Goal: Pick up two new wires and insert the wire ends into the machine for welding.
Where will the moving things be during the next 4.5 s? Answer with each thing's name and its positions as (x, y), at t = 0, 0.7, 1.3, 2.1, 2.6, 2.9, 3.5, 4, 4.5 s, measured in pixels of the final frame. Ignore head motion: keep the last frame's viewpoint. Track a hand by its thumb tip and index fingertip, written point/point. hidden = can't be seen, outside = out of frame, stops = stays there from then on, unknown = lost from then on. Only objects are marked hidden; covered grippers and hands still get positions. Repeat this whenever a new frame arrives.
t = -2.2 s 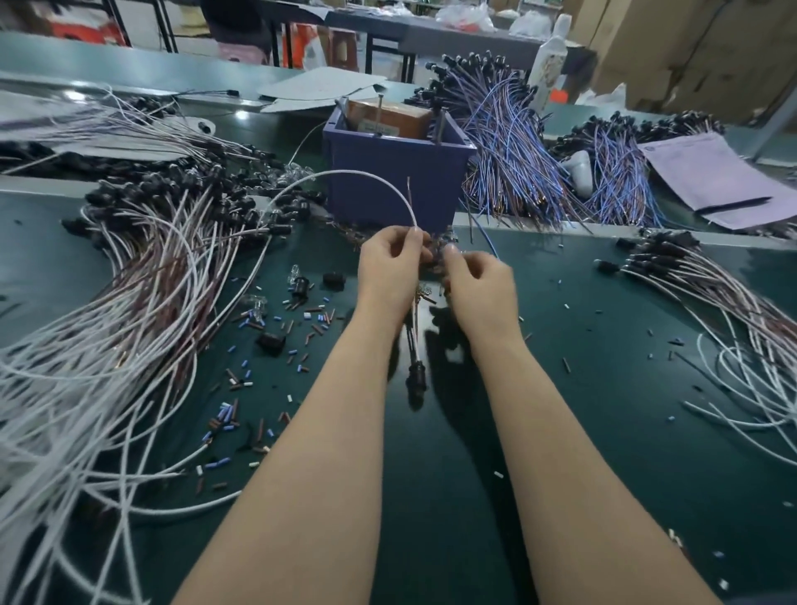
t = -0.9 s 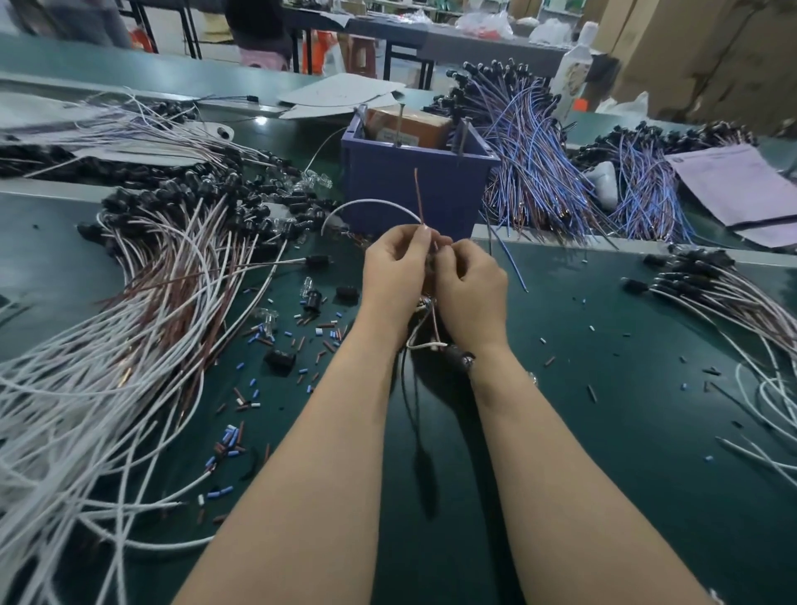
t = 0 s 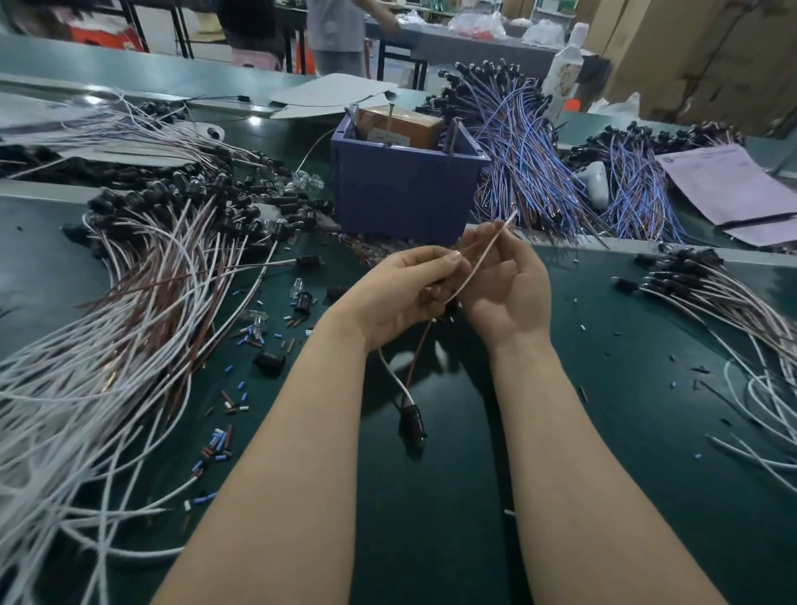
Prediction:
white and brown wire pair with black bulb socket: (426, 327) (405, 325) (397, 319) (389, 313) (402, 292) (405, 294) (390, 315) (377, 300) (383, 300)
left hand: (461, 260)/(472, 270) (393, 237)/(394, 226) (396, 235)/(400, 220) (392, 234)/(395, 213) (404, 231)/(405, 196) (403, 233)/(406, 197) (396, 230)/(401, 195) (380, 226)/(392, 198) (388, 223)/(400, 197)
right hand: (492, 228)/(491, 224) (468, 225)/(461, 219) (446, 222)/(440, 219) (444, 248)/(435, 211) (441, 247)/(433, 215) (445, 247)/(435, 213) stops

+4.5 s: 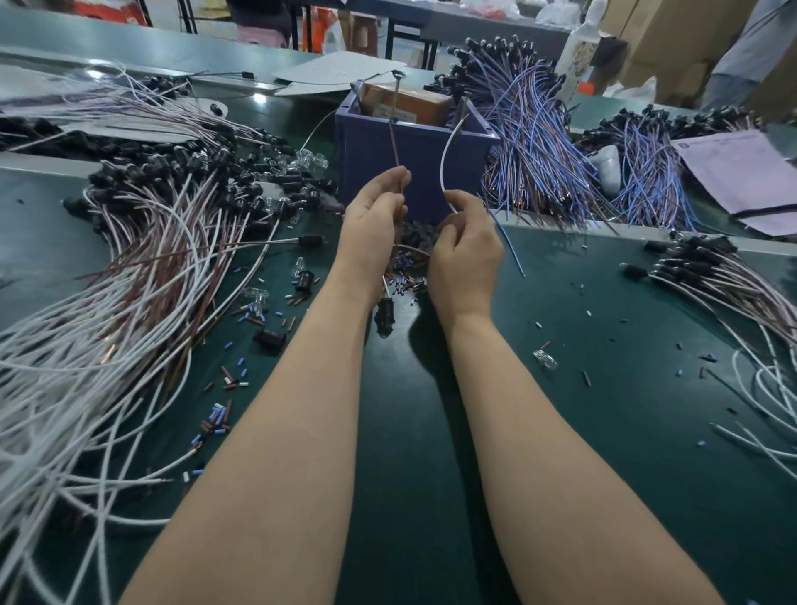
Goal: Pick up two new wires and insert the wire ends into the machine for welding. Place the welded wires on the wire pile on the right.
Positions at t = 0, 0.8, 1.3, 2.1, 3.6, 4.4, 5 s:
white and brown wire pair with black bulb socket: (386, 281) (387, 280) (386, 280) (404, 280) outside (788, 320) hidden
left hand: (392, 202)/(405, 175) (397, 200)/(414, 173) (397, 196)/(414, 171) (402, 195)/(427, 191) outside (722, 307)/(727, 313) (402, 208)/(412, 190)
right hand: (453, 229)/(446, 196) (450, 226)/(440, 187) (449, 216)/(436, 183) (434, 206)/(428, 234) outside outside (461, 202)/(454, 192)

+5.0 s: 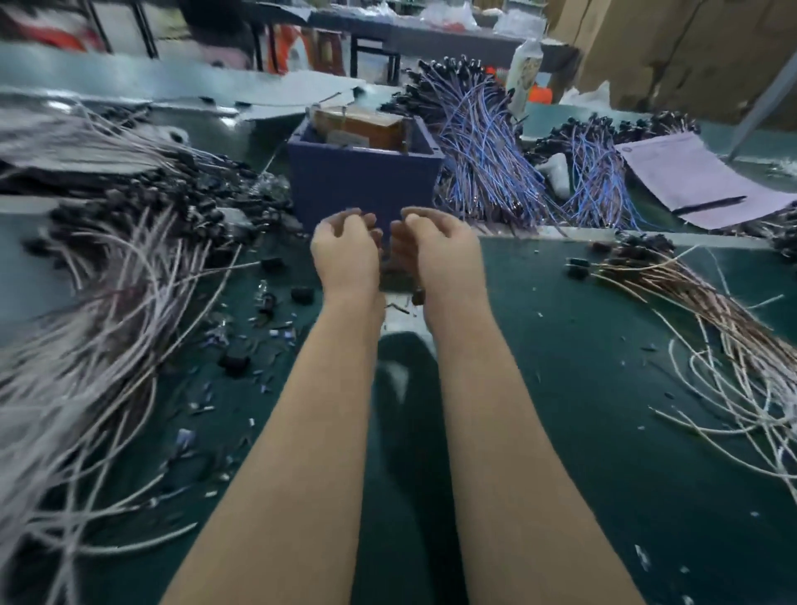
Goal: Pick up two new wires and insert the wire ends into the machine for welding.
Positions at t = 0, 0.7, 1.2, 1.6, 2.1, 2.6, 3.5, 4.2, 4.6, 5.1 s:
white and brown wire pair with black bulb socket: (227, 267) (227, 267) (227, 267) (232, 284) (239, 307) (339, 237) (391, 295) (401, 280) (372, 290) (372, 298)
left hand: (355, 229)/(362, 212) (291, 209)/(307, 201) (346, 162)/(370, 161) (213, 206)/(213, 182) (243, 212)/(263, 203) (303, 224)/(339, 259) (406, 254)/(414, 269) (377, 240)/(389, 247) (317, 218)/(344, 228) (379, 247)/(387, 281)
right hand: (409, 221)/(400, 213) (323, 259)/(318, 262) unknown

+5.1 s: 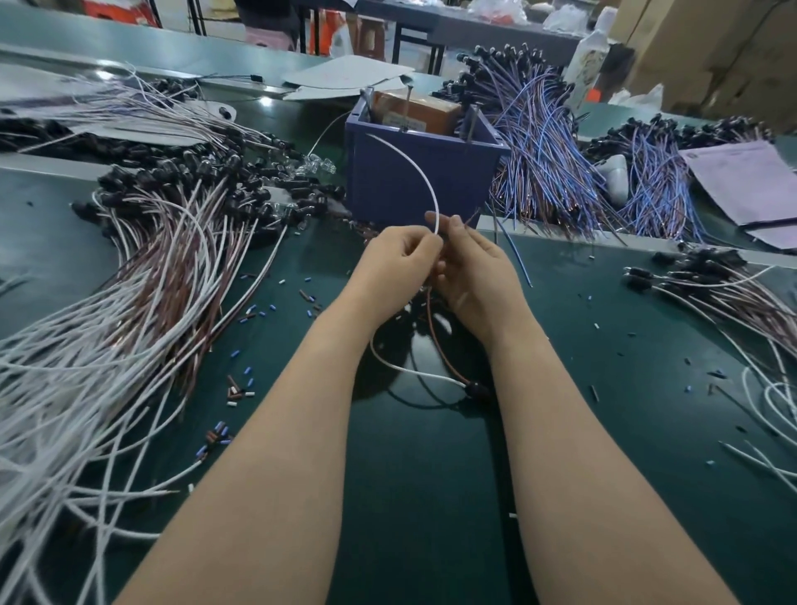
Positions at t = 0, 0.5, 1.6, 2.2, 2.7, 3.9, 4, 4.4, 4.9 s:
white and brown wire pair with black bulb socket: (421, 293) (411, 293) (378, 310) (396, 323) (411, 349) (415, 359) stops
left hand: (435, 239)/(443, 277) (418, 219)/(425, 226) (390, 222)/(404, 230) (393, 222)/(405, 229) (395, 225)/(410, 231) (399, 225)/(412, 232) (398, 225)/(411, 232) (394, 226)/(407, 232) (388, 225)/(401, 229)
right hand: (446, 220)/(421, 220) (417, 235)/(406, 249) (387, 341)/(422, 348) (459, 215)/(459, 220) (462, 205)/(466, 187) (468, 227)/(461, 210) stops

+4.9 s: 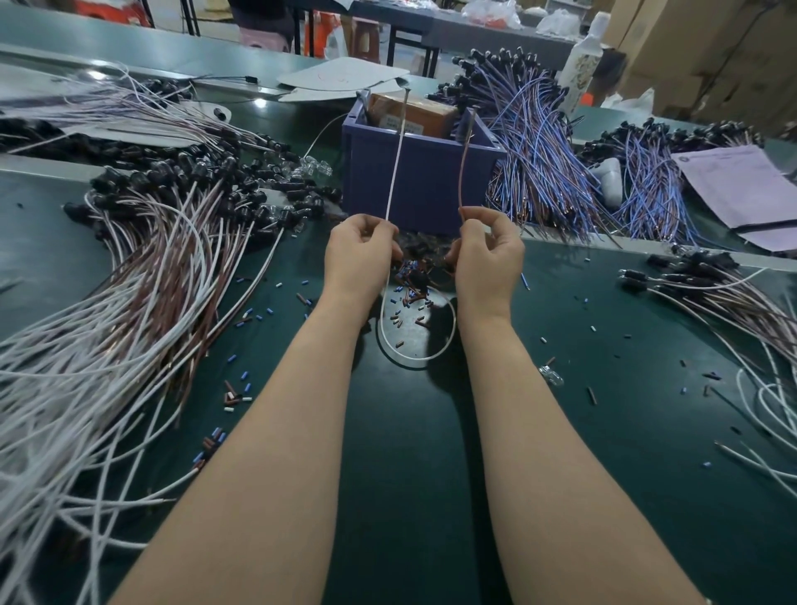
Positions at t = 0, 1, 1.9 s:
left hand: (386, 228)/(399, 231) (375, 213)/(385, 226) (362, 203)/(373, 220)

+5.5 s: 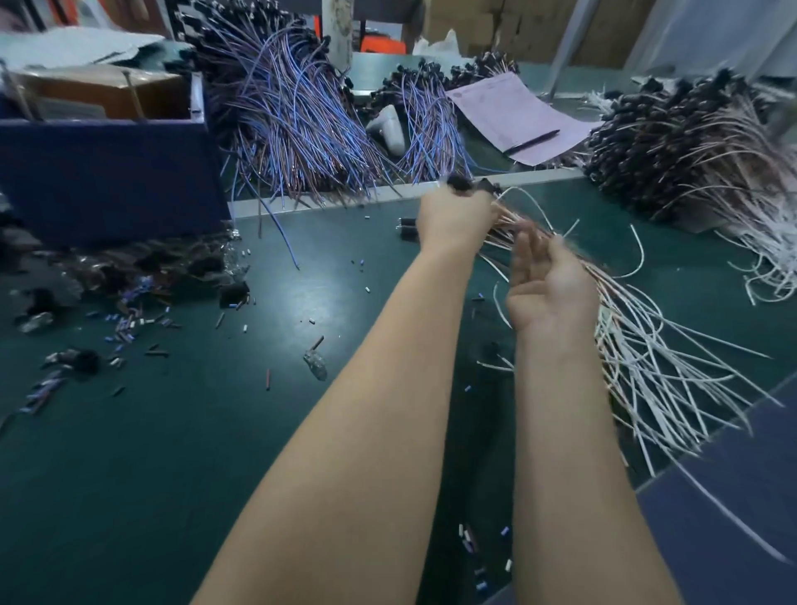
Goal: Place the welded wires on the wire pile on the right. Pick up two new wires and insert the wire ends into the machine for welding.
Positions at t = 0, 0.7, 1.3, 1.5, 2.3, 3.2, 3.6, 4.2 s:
white and brown wire pair with black bulb socket: hidden hidden hidden hidden hidden outside outside (100, 203)
left hand: (483, 208)/(490, 214) (311, 177)/(322, 169) outside outside outside outside outside (52, 176)/(93, 185)
right hand: (547, 236)/(532, 233) (342, 196)/(330, 182) outside outside outside (18, 226)/outside unknown

